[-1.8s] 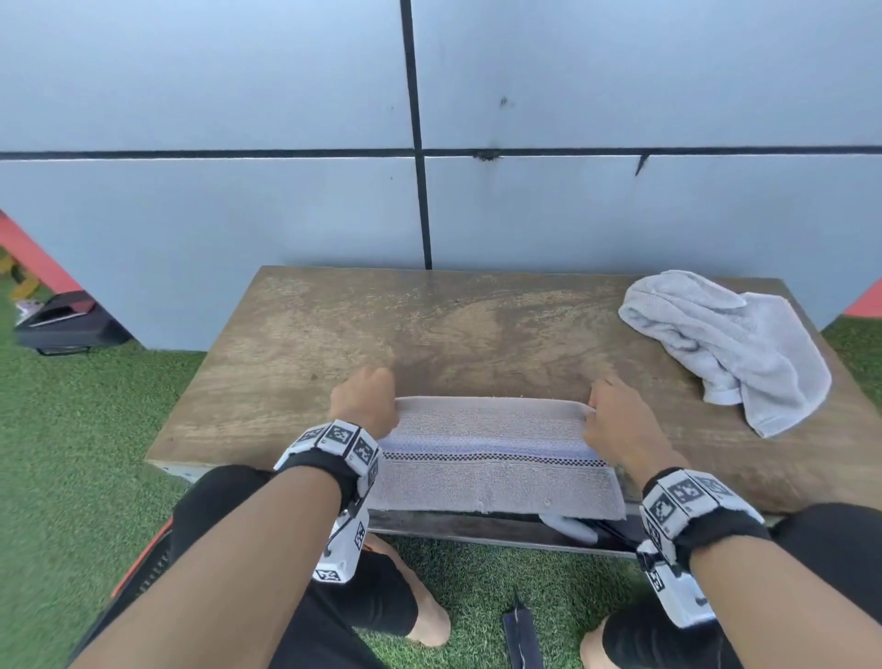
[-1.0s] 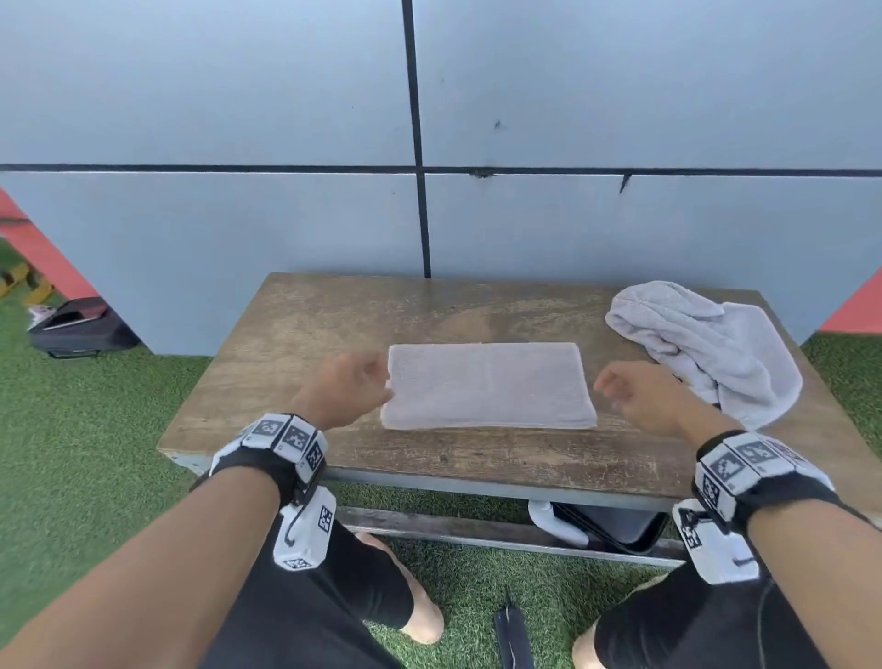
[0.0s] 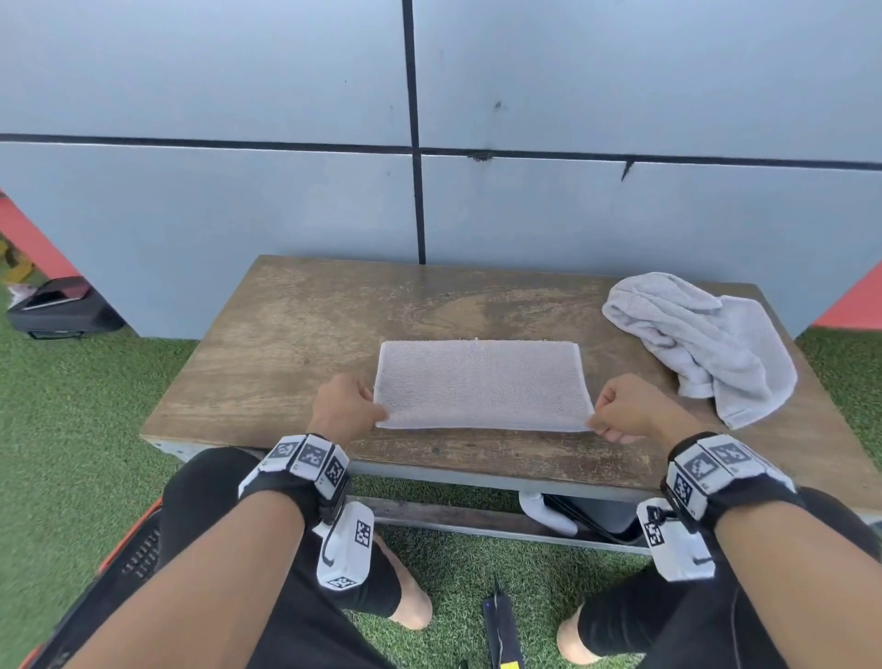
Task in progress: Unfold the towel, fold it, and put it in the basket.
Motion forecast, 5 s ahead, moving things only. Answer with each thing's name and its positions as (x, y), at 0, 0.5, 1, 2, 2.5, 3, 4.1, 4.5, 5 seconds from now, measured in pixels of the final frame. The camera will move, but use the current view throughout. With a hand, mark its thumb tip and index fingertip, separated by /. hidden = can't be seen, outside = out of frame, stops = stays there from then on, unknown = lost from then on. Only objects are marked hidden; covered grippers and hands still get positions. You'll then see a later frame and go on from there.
pale grey towel with checkered stripe: (482, 386) (480, 386) (480, 386) (480, 386) (475, 375) (482, 382) (481, 401) (488, 397) (473, 401)
left hand: (381, 415)/(372, 409) (464, 361)/(461, 333) (473, 370)/(470, 340) (439, 379)/(413, 347) (429, 390)/(394, 365) (410, 417)/(428, 395) (419, 457)/(441, 422) (456, 417)/(453, 421) (426, 379)/(423, 400)
right hand: (592, 425)/(601, 423) (497, 376)/(497, 346) (485, 376)/(486, 342) (525, 380)/(557, 350) (512, 408)/(520, 384) (531, 416)/(519, 373) (551, 455)/(521, 392) (537, 520)/(506, 414) (520, 399)/(508, 406)

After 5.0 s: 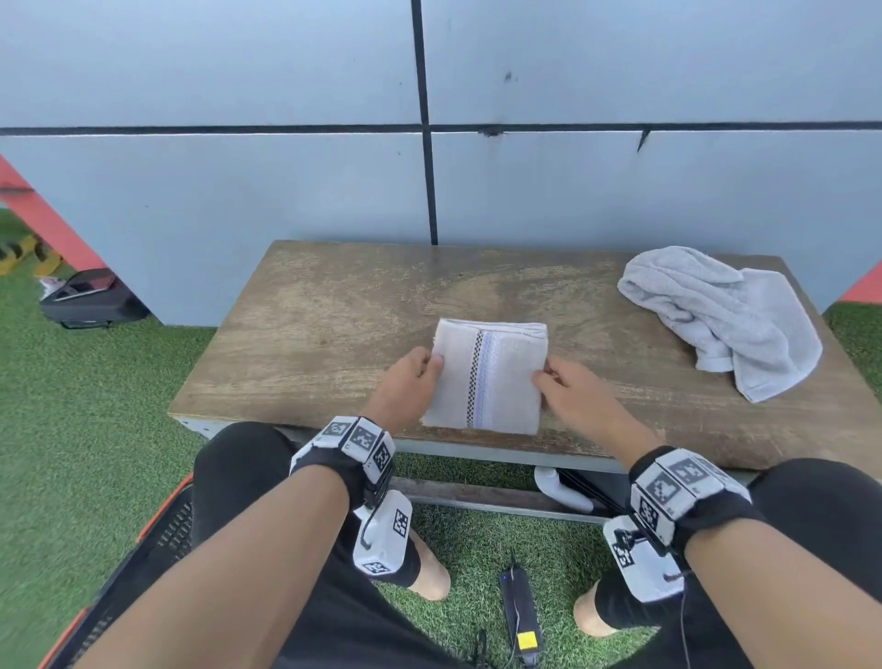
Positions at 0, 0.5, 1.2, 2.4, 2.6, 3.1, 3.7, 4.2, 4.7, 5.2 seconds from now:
pale grey towel with checkered stripe: (487, 377) (481, 375) (483, 375) (488, 393) (495, 381) (496, 381) (496, 381) (499, 392) (501, 414) (475, 363)
left hand: (440, 355)/(437, 376) (438, 344)/(434, 362) (442, 347)/(434, 360) (483, 373)/(474, 349) (487, 351)/(478, 331) (482, 357)/(479, 327) (453, 367)/(441, 342) (459, 380)/(441, 366) (468, 401)/(446, 413) (446, 327)/(429, 345)
right hand: (534, 373)/(521, 380) (518, 356)/(524, 365) (517, 360)/(525, 375) (491, 379)/(492, 345) (498, 365)/(508, 336) (506, 364)/(513, 334) (534, 371)/(554, 344) (529, 383)/(556, 356) (532, 404)/(548, 395) (495, 345)/(494, 349)

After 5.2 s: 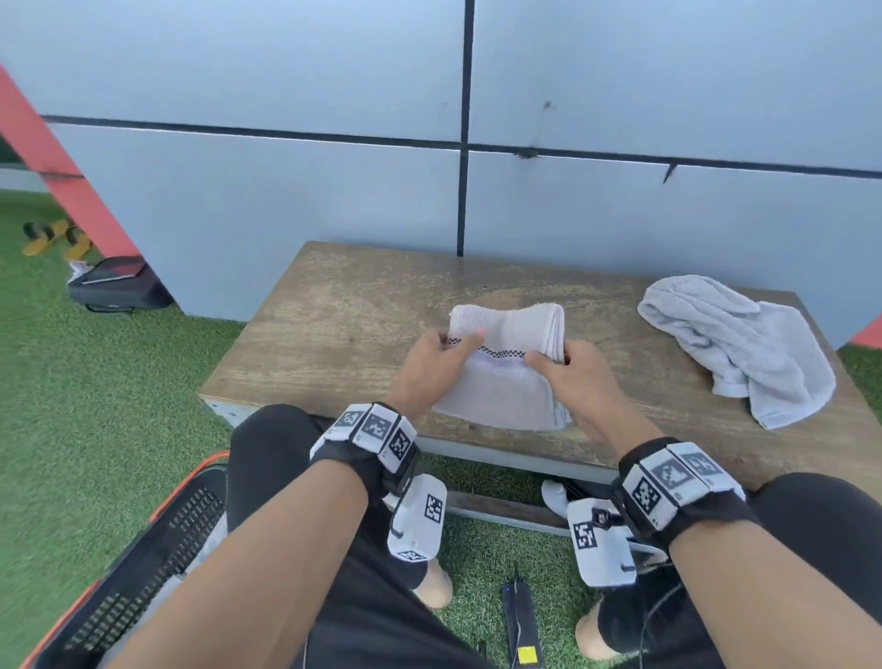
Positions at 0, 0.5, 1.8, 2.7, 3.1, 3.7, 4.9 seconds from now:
pale grey towel with checkered stripe: (504, 367) (146, 368) (221, 550) (166, 545) hidden hidden hidden
pale grey towel with checkered stripe: (741, 345) (741, 345) (741, 345) (741, 345) (741, 345) (741, 345) (651, 342)
left hand: (481, 330)/(461, 347) (93, 368)/(124, 394) (217, 586)/(213, 576) (133, 397)/(146, 404) (371, 315)/(371, 330) (618, 374)/(607, 366) (617, 350)/(606, 332)
right hand: (526, 351)/(524, 355) (184, 324)/(190, 316) (234, 532)/(229, 518) (128, 336)/(128, 351) (418, 294)/(408, 299) (686, 389)/(727, 355) (640, 310)/(636, 321)

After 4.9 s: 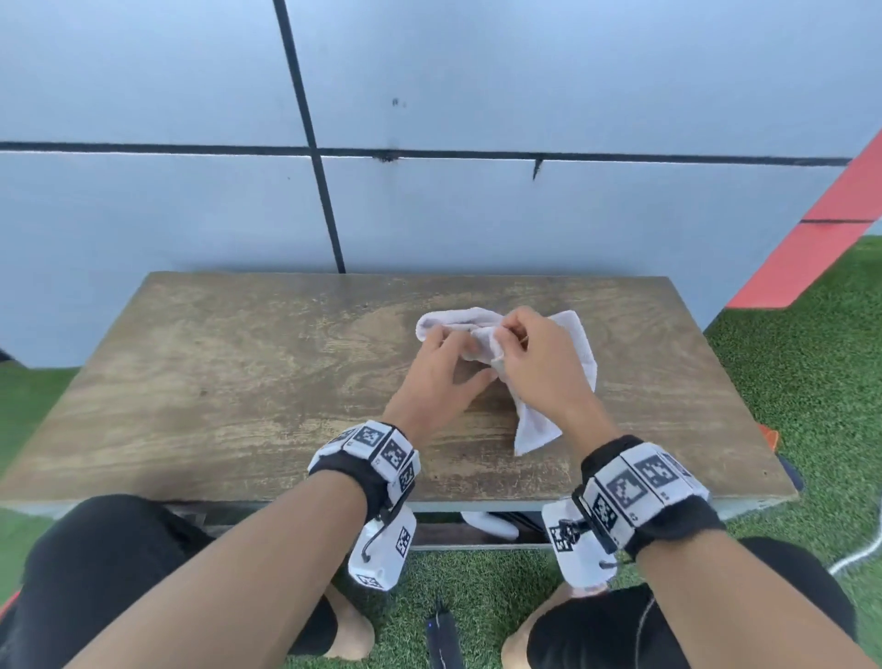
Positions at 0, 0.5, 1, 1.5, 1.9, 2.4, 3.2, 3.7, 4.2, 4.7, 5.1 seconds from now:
pale grey towel with checkered stripe: (517, 366) (485, 364) (442, 358) (426, 372) (430, 416) (438, 437) (409, 206) (411, 213) (401, 228) (411, 236) (400, 241)
left hand: (490, 374)/(477, 356) (428, 261)/(418, 281) (404, 286)/(356, 264) (315, 265)/(270, 290) (347, 342)/(325, 353) (403, 445)/(393, 435) (329, 153)/(307, 170) (333, 168)/(314, 155) (276, 196)/(297, 203) (310, 201)/(314, 201) (291, 233)/(286, 234)
right hand: (503, 332)/(500, 345) (476, 261)/(482, 288) (490, 214)/(520, 261) (526, 247)/(517, 263) (497, 398)/(513, 422) (485, 425)/(493, 435) (479, 147)/(486, 165) (483, 147)/(477, 155) (490, 172)/(488, 178) (502, 206)/(505, 217) (491, 195)/(498, 205)

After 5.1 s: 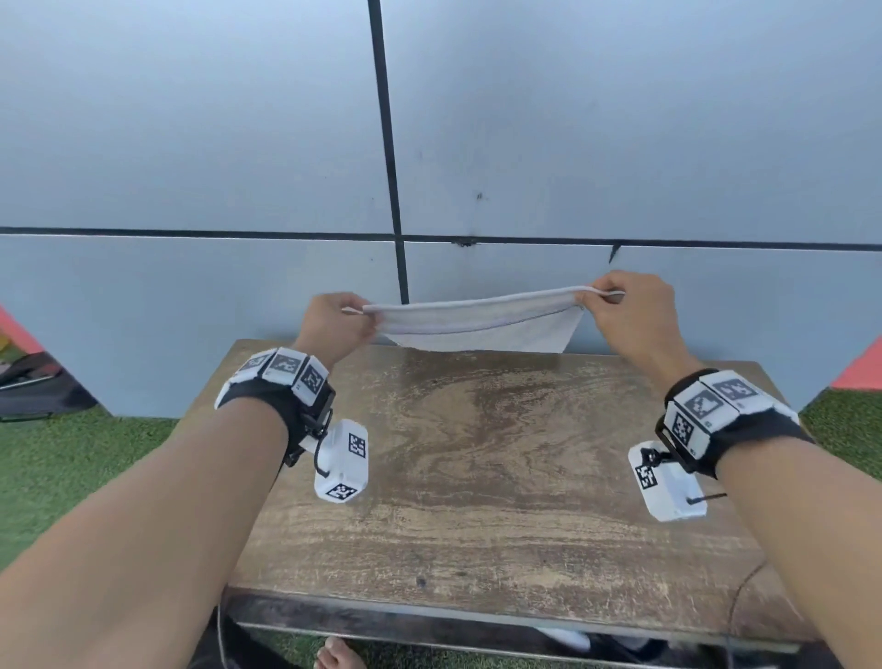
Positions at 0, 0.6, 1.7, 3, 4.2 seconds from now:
pale grey towel with checkered stripe: (480, 326) (483, 341) (484, 485) (474, 468) (474, 465)
left hand: (381, 320)/(377, 322) (383, 324)/(381, 325) (353, 488)/(355, 494) (377, 371)/(383, 371) (398, 375)/(398, 372)
right hand: (581, 290)/(586, 300) (589, 329)/(589, 328) (619, 484)/(617, 498) (548, 369)/(550, 376) (560, 379)/(557, 382)

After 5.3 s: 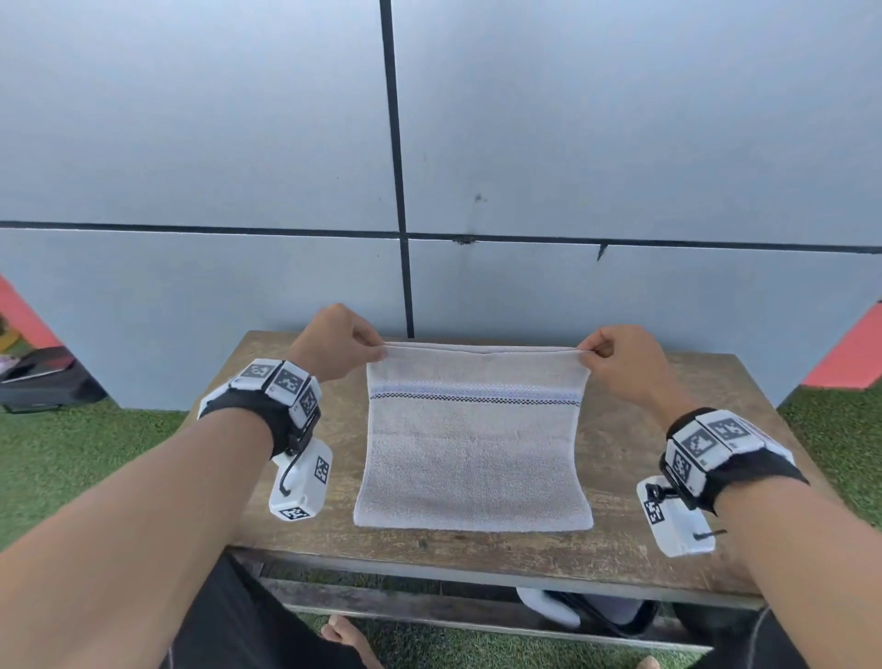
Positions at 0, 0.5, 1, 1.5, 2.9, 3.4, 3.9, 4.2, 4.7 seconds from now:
pale grey towel with checkered stripe: (474, 439) (493, 364) (498, 375) (481, 481) (472, 471) (474, 503) (473, 524) (478, 400) (481, 440)
left hand: (385, 352)/(380, 356) (391, 262)/(392, 251) (391, 353)/(385, 362) (382, 464)/(373, 472) (382, 427)/(373, 430) (377, 448)/(369, 450) (369, 463)/(367, 469) (373, 368)/(369, 375) (383, 468)/(370, 475)
right hand: (586, 355)/(582, 358) (621, 267)/(601, 270) (617, 373)/(607, 376) (591, 459)/(585, 461) (550, 422)/(547, 432) (556, 457)/(556, 464) (567, 456)/(563, 465) (581, 371)/(579, 366) (593, 461)/(597, 476)

